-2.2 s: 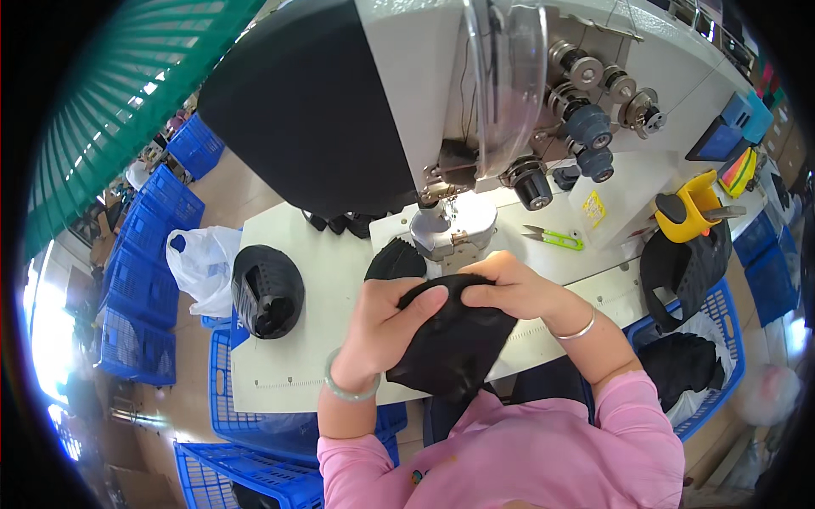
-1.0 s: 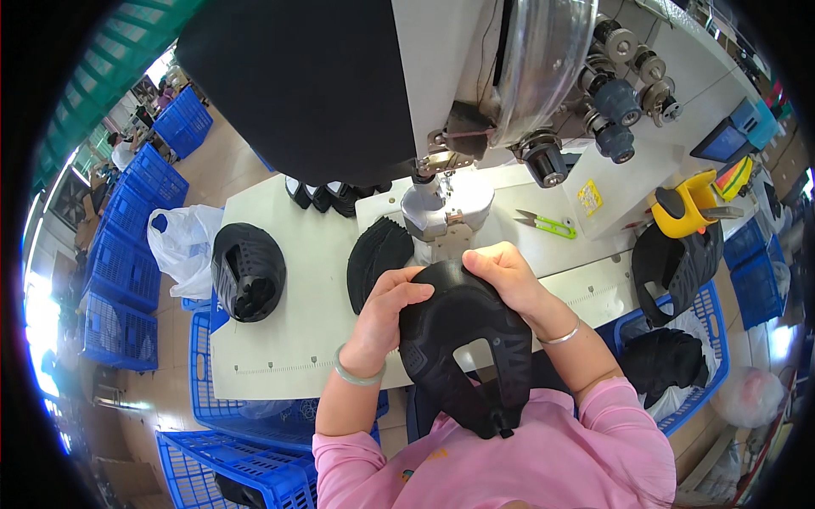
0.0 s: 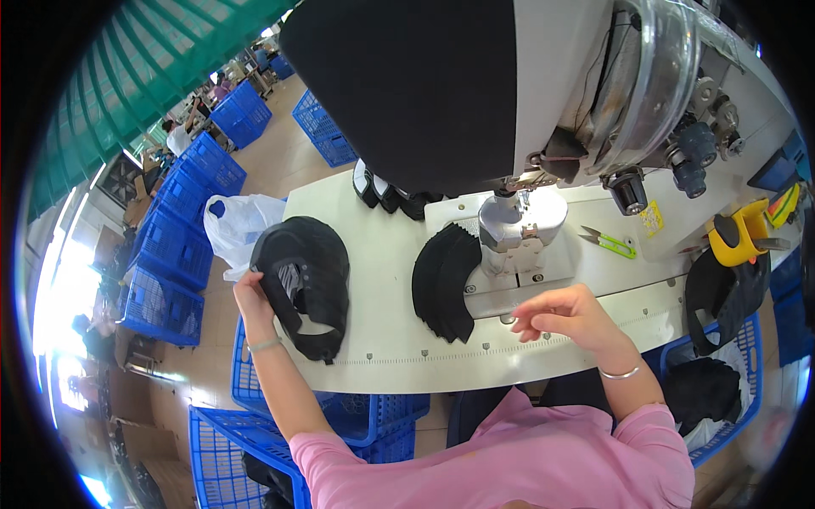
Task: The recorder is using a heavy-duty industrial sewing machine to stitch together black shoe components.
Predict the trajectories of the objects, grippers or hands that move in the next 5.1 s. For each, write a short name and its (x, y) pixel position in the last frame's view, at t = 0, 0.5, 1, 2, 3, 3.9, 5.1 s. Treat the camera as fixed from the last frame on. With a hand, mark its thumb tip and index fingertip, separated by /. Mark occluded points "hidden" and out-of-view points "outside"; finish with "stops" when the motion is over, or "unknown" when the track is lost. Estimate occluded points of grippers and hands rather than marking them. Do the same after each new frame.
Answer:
black shoe upper: (306, 282) (315, 254) stops
black shoe upper: (723, 293) (723, 293) (728, 288) (559, 249) (557, 249) (559, 242) (573, 224)
curved black toe cap piece: (442, 280) (442, 280) (442, 280) (469, 276) (484, 271) (491, 244) (492, 250)
left hand: (259, 270)/(263, 258) (258, 252)/(254, 251) (345, 230)/(338, 210) (472, 270)/(476, 226) (504, 263)/(513, 237) (502, 252)/(513, 228) (496, 250)/(510, 225)
right hand: (532, 320)/(513, 313) (663, 323)/(669, 311) (721, 329)/(730, 314) (555, 272)/(540, 251) (566, 272)/(539, 248) (581, 263)/(539, 244) (545, 265)/(540, 230)

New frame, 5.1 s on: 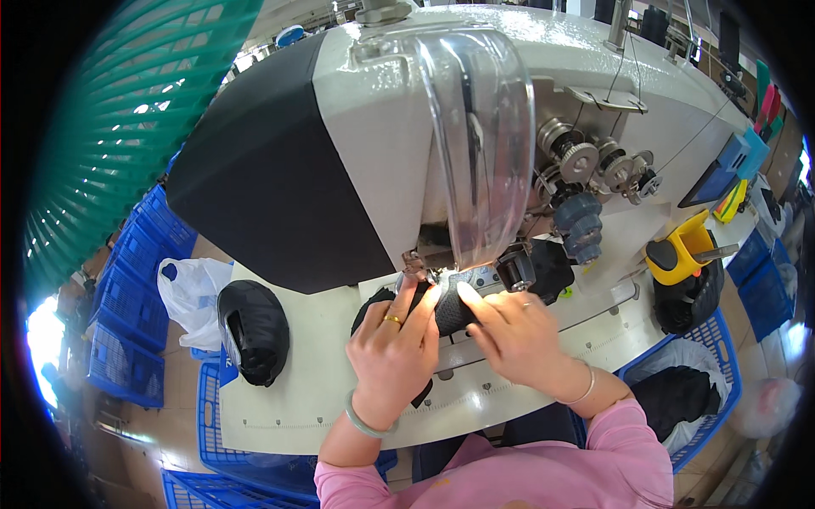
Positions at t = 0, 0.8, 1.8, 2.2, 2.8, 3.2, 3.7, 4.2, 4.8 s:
black shoe upper: (484, 293) (491, 295) (478, 307) (475, 295) (472, 316) (472, 314) (470, 291) (467, 292) (471, 316)
curved black toe cap piece: (418, 318) (417, 351) (446, 348) (462, 341) (453, 303) (456, 292) (473, 332) (477, 324) (458, 283)
left hand: (423, 316)/(432, 292) (425, 314)/(433, 297) (407, 334)/(433, 307) (413, 333)/(438, 302) (418, 314)/(428, 293) (419, 302)/(423, 289) (423, 327)/(437, 303) (426, 323)/(441, 297) (422, 313)/(431, 291)
right hand: (473, 324)/(463, 293) (475, 315)/(460, 281) (483, 296)/(460, 274) (485, 283)/(465, 264) (481, 312)/(462, 303) (482, 307)/(466, 299) (482, 334)/(467, 318) (476, 333)/(468, 308) (483, 315)/(460, 302)

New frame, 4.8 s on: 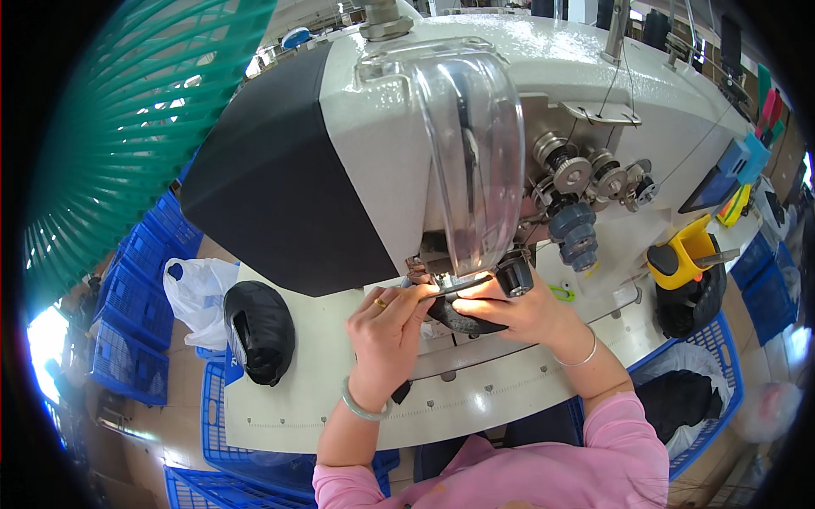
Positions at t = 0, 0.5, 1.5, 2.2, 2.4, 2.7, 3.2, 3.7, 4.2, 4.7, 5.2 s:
black shoe upper: (471, 318) (472, 291) (478, 299) (470, 289) (469, 286) (474, 298) (475, 301) (471, 281) (475, 288) stops
curved black toe cap piece: (458, 286) (474, 320) (468, 323) (449, 313) (449, 312) (461, 325) (461, 321) (446, 313) (459, 326) stops
left hand: (423, 315)/(431, 294) (425, 325)/(440, 299) (427, 328)/(439, 303) (421, 312)/(424, 294) (424, 314)/(430, 296) (429, 334)/(439, 306) (427, 333)/(437, 301) (419, 306)/(423, 292) (429, 330)/(441, 309) (428, 330)/(442, 309) (432, 323)/(442, 303)
right hand: (483, 318)/(460, 305) (471, 317)/(463, 296) (476, 328)/(455, 304) (466, 330)/(450, 307) (470, 336)/(453, 313) (476, 339)/(460, 312) (475, 330)/(461, 305) (453, 329)/(443, 303) (472, 343)/(455, 317) (470, 338)/(457, 314) (467, 338)/(458, 314)

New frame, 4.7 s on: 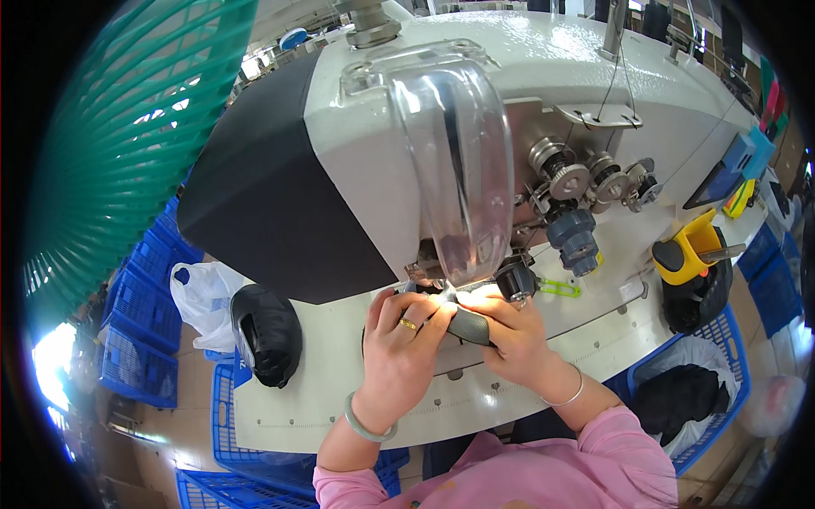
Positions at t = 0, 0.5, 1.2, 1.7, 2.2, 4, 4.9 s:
black shoe upper: (478, 290) (483, 287) (484, 303) (484, 297) (484, 299) (483, 285) (497, 296)
curved black toe cap piece: (466, 324) (466, 320) (462, 327) (462, 321) (459, 319) (452, 311) (449, 302)
right hand: (476, 337)/(463, 314) (474, 337)/(464, 314) (481, 337)/(467, 318) (481, 331)/(467, 311) (470, 333)/(463, 309) (481, 329)/(463, 310) (488, 312)/(472, 283)

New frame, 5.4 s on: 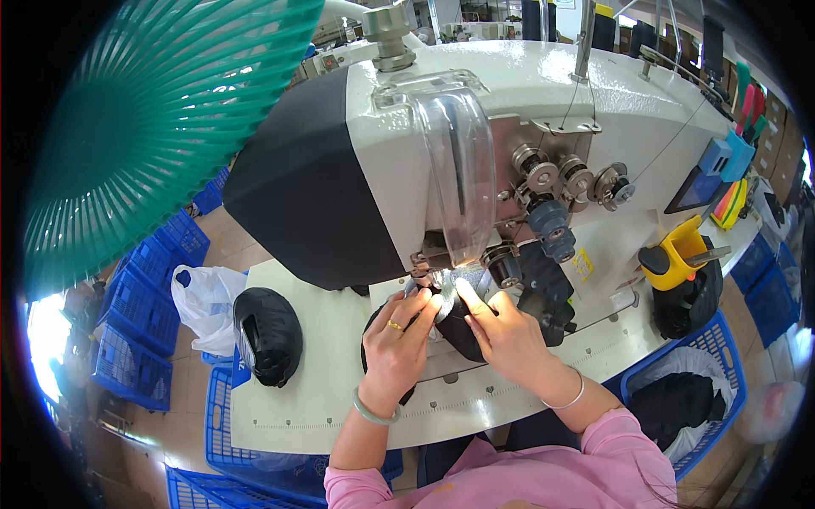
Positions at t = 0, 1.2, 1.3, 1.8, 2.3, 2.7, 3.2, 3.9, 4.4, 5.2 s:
black shoe upper: (503, 299) (492, 296) (493, 291) (479, 300) (475, 299) (460, 294) (446, 290) (441, 284) (441, 281) (311, 311)
left hand: (426, 320)/(435, 301) (427, 308)/(431, 298) (429, 306)/(431, 296) (431, 305)/(434, 295) (434, 304)/(428, 296) (427, 310)/(419, 293) (409, 278)/(411, 281) (406, 276)/(402, 288) (399, 272)/(398, 270) (306, 305)/(291, 290)
right hand: (469, 323)/(461, 288) (461, 311)/(460, 273) (462, 306)/(462, 271) (459, 293)/(484, 291) (458, 288)/(469, 272) (469, 310)/(470, 295) (481, 311)/(462, 286) (473, 296)/(458, 279) (483, 290)/(475, 278) (436, 327)/(421, 304)

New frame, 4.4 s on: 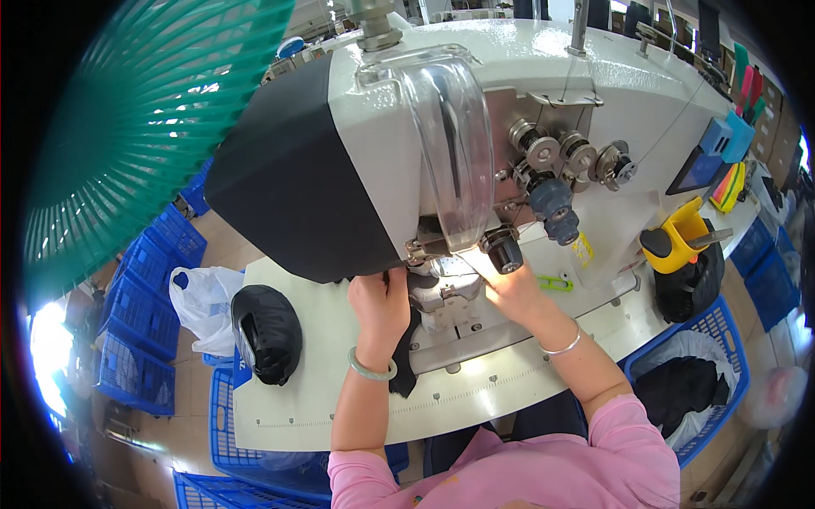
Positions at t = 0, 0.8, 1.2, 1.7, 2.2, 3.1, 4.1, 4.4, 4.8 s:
black shoe upper: (439, 270) (303, 304) (454, 394) (458, 394) (455, 394) (303, 364) (273, 327) stops
black shoe upper: (689, 288) (689, 288) (689, 288) (689, 288) (689, 288) (689, 288) (689, 288) (668, 297) (527, 386)
left hand: (396, 263)/(395, 260) (302, 299)/(286, 285) (426, 343)/(422, 361) (444, 344)/(451, 348) (429, 348)/(444, 349) (281, 335)/(272, 332) (250, 282)/(233, 270) (334, 307)/(327, 283) (418, 330)/(402, 294)
right hand: (483, 278)/(474, 266) (436, 316)/(420, 293) (442, 343)/(441, 350) (454, 310)/(454, 344) (445, 317)/(451, 342) (449, 365)/(427, 347) (693, 295)/(708, 278) (696, 317)/(695, 306) (562, 364)/(546, 355)

